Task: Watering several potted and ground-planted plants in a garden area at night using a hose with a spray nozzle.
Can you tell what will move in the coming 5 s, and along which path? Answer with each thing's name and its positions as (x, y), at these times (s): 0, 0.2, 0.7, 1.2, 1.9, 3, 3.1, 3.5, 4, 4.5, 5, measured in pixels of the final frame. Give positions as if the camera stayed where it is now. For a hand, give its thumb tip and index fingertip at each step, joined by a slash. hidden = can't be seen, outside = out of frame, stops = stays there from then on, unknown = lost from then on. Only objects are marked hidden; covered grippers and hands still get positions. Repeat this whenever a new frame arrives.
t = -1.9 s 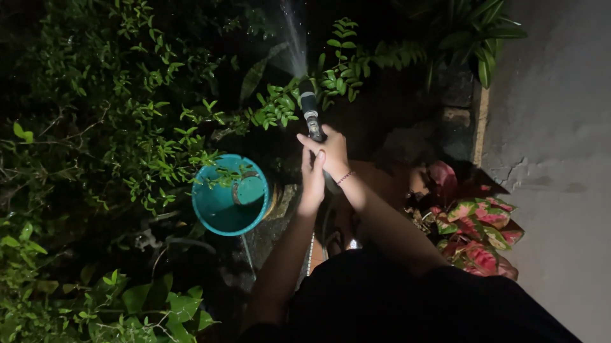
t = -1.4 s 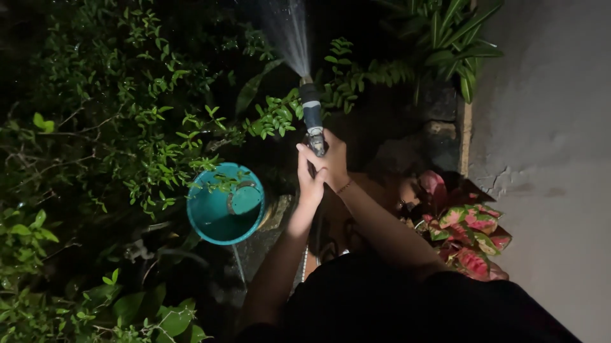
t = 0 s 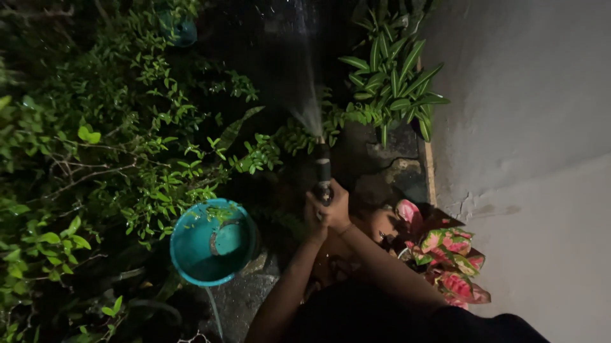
black hose spray nozzle: (324, 171) (321, 171) (322, 166) (314, 176) (303, 201) (292, 208) (297, 210) (304, 206) (307, 207) (306, 212) (304, 214)
left hand: (322, 205)/(325, 190) (318, 200)/(321, 189) (327, 208)/(322, 185) (321, 207)/(317, 191) (333, 225)/(311, 215) (313, 225)/(317, 225) (316, 227)/(318, 226) (325, 225)/(327, 220) (328, 222)/(331, 218) (323, 227)/(326, 224) (325, 230)/(324, 227)
right hand: (309, 192)/(319, 188) (306, 194)/(316, 189) (308, 190)/(318, 186) (305, 200)/(314, 192) (298, 227)/(301, 217) (295, 229)/(309, 219) (297, 230)/(308, 218) (304, 227)/(309, 212) (304, 228)/(309, 212) (308, 231)/(320, 218) (304, 233)/(317, 223)

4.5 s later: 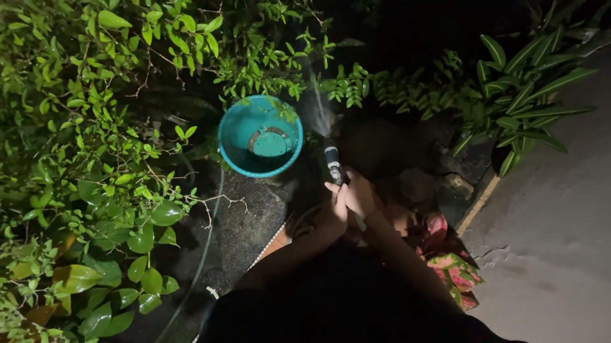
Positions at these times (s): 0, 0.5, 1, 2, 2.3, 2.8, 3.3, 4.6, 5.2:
black hose spray nozzle: (333, 164) (329, 164) (330, 165) (355, 155) (357, 155) (363, 156) stops
left hand: (343, 187)/(343, 185) (341, 190)/(338, 185) (342, 189)/(343, 185) (359, 184)/(359, 174) (361, 183)/(352, 170) (363, 182)/(349, 172) (361, 183)/(352, 171) (364, 186)/(348, 172) (352, 181)/(363, 181)
right hand: (326, 183)/(342, 176) (323, 183)/(338, 179) (324, 186)/(339, 183) (346, 174)/(356, 168) (347, 173)/(358, 170) stops

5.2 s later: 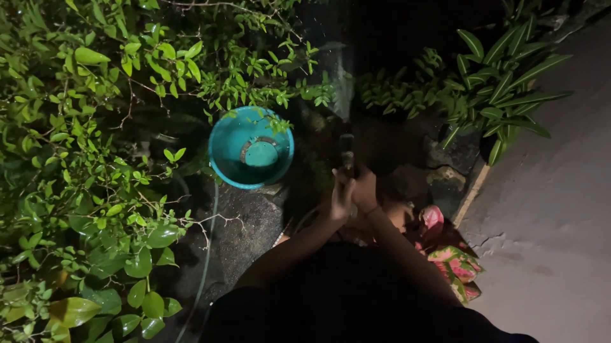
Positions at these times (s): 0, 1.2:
black hose spray nozzle: (347, 152) (305, 174)
left hand: (341, 176)/(351, 174) (312, 196)/(317, 188)
right hand: (337, 170)/(345, 166) (298, 196)/(308, 185)

